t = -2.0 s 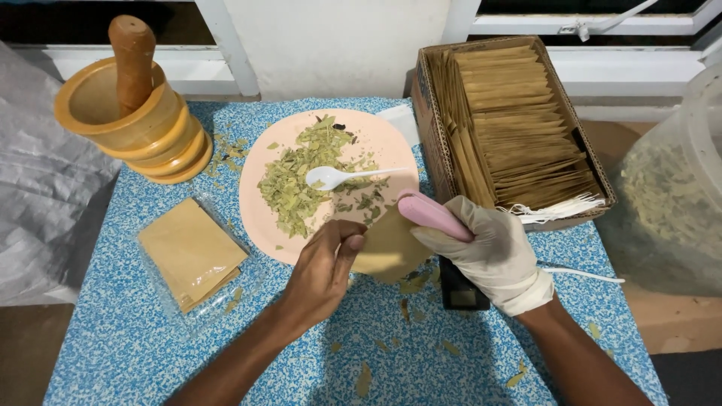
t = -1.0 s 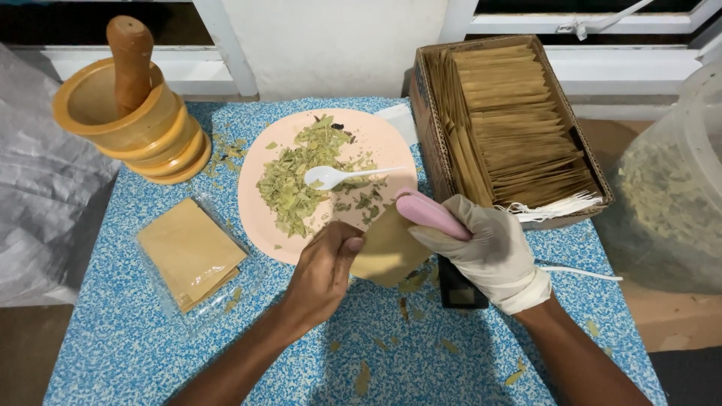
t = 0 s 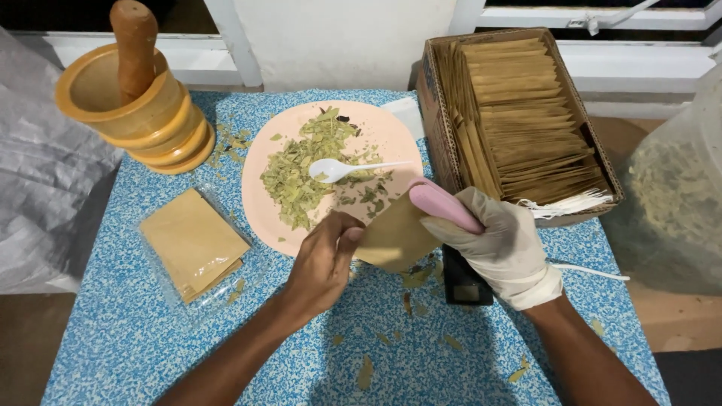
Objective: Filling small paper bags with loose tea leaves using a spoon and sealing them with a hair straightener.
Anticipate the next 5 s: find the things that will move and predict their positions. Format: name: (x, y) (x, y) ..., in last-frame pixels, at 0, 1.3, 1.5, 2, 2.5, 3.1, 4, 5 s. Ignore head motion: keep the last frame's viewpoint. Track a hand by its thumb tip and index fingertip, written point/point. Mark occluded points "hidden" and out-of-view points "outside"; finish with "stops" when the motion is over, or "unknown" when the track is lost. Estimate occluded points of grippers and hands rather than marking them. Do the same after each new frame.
left hand: (356, 229)/(362, 237) (363, 231)/(362, 240) (362, 231)/(362, 239) (380, 241)/(369, 227) (364, 235)/(371, 218) (369, 236)/(372, 225) (366, 235)/(369, 237) (366, 235)/(363, 244)

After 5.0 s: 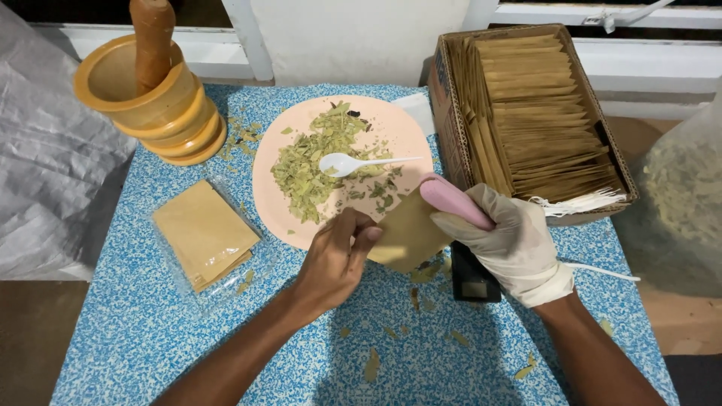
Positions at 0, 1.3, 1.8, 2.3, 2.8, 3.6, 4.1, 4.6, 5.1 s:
pink hair straightener: (469, 210) (471, 209) (471, 208) (471, 208) (471, 208) (459, 219) (450, 229) stops
small brown paper bag: (407, 233) (407, 230) (405, 228) (406, 227) (405, 226) (403, 237) (402, 250) stops
left hand: (375, 229)/(372, 238) (369, 223)/(369, 234) (368, 223)/(364, 236) (375, 228)/(356, 238) (366, 219)/(359, 235) (387, 229)/(390, 225) (386, 230)/(397, 230) stops
right hand: (438, 217)/(454, 213) (437, 214)/(455, 211) (437, 215)/(455, 214) (436, 214)/(453, 211) (436, 215)/(453, 210) (425, 226)/(443, 223) (422, 236)/(446, 233) stops

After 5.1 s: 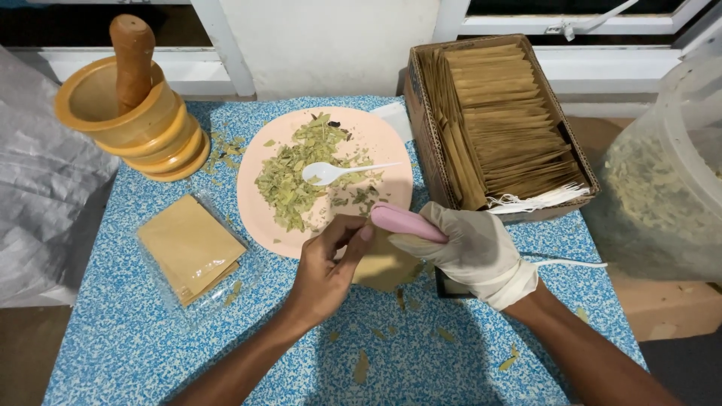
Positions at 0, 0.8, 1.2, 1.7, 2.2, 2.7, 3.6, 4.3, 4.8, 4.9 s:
pink hair straightener: (425, 229) (463, 215) (538, 284) (549, 288) (565, 291) stops
small brown paper bag: (384, 256) (387, 245) (377, 236) (375, 227) (378, 242) (439, 208) (523, 114) (512, 134) (490, 147) (484, 150)
left hand: (367, 232)/(379, 233) (362, 232)/(370, 233) (352, 225)/(361, 225) (344, 217)/(356, 213) (357, 229)/(366, 227) (409, 188)/(413, 186) (490, 203)/(467, 140) (478, 205)/(471, 162) stops
right hand: (403, 237)/(425, 234) (431, 237)/(446, 210) (505, 310)/(495, 254) (508, 307)/(529, 232) (394, 226)/(387, 203) (448, 211)/(461, 197) (540, 116)/(552, 80) (526, 133)/(547, 90) (497, 141)/(507, 97) (494, 142)/(498, 101)

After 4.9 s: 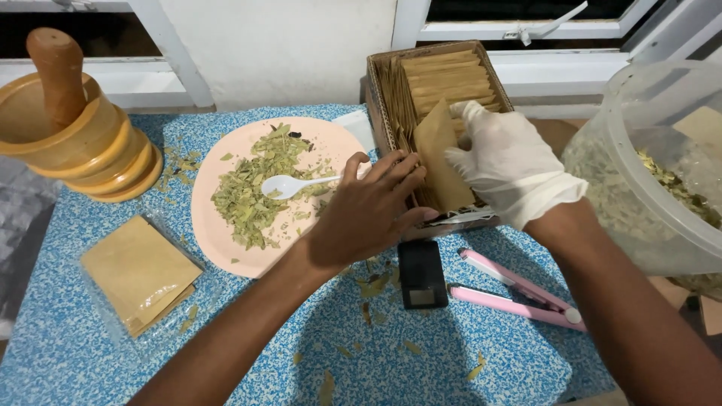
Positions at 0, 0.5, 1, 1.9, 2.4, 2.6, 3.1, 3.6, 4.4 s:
small brown paper bag: (442, 158) (432, 164) (439, 176) (443, 185) hidden hidden hidden hidden hidden
left hand: (435, 211)/(426, 171) (433, 211)/(423, 171) (431, 194)/(430, 143) (427, 192)/(436, 150) (427, 195)/(438, 154) (429, 192)/(440, 153) (431, 190)/(445, 154) (424, 185)/(441, 151) (452, 228)/(449, 206)
right hand: (450, 151)/(454, 109) (422, 166)/(436, 136) (440, 177)/(442, 158) (445, 195)/(456, 184) (441, 196)/(454, 177) (439, 196)/(456, 176) (442, 198)/(459, 189) (452, 197)/(456, 194) (479, 219)/(482, 209)

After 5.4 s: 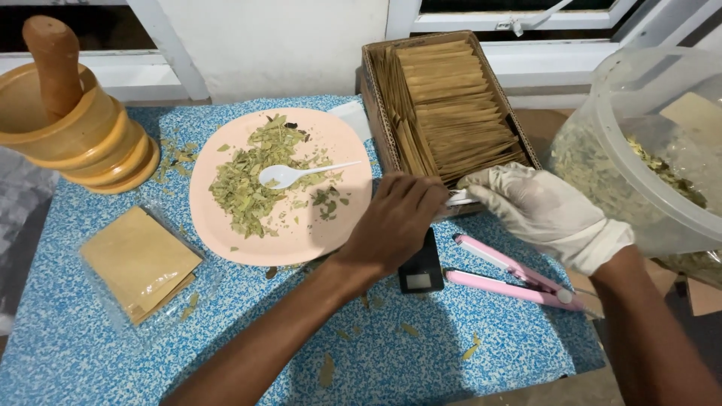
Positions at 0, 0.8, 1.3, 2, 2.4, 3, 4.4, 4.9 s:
small white tea bag: (457, 197) (454, 197) (455, 188) (362, 205) (328, 233) (317, 259) (330, 239) (322, 250)
left hand: (441, 207)/(444, 197) (427, 196)/(436, 202) (421, 178)/(423, 186) (349, 197)/(352, 195) (308, 224)/(305, 221) (301, 238)/(307, 237) (332, 270)/(320, 246) (306, 246)/(304, 244)
right hand: (473, 194)/(477, 203) (473, 204)/(491, 208) (469, 229)/(460, 188) (362, 221)/(357, 198) (326, 236)/(324, 228) (328, 258)/(330, 257) (341, 238)/(339, 246) (329, 257)/(331, 258)

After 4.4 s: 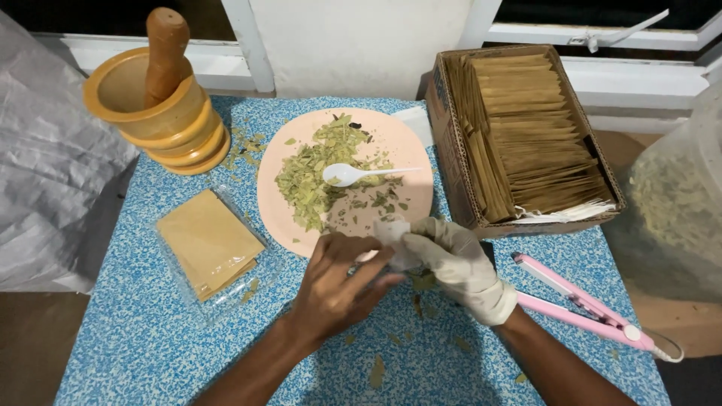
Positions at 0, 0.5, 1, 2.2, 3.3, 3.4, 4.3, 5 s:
small white tea bag: (396, 242) (386, 252) (385, 252) (381, 255) (388, 266) (387, 264) (388, 261) (407, 250)
left hand: (397, 274)/(390, 248) (372, 247)/(370, 244) (377, 248)/(373, 245) (367, 241)/(369, 234) (374, 251)/(379, 248) (372, 250)/(377, 248) (366, 240)/(372, 237) (375, 250)/(383, 249)
right hand: (405, 243)/(402, 249) (390, 259)/(391, 261) (384, 259)/(379, 252) (389, 259)/(388, 256) (391, 251)/(387, 256) (389, 249)/(384, 252) (391, 244)/(397, 257) (404, 238)/(398, 240)

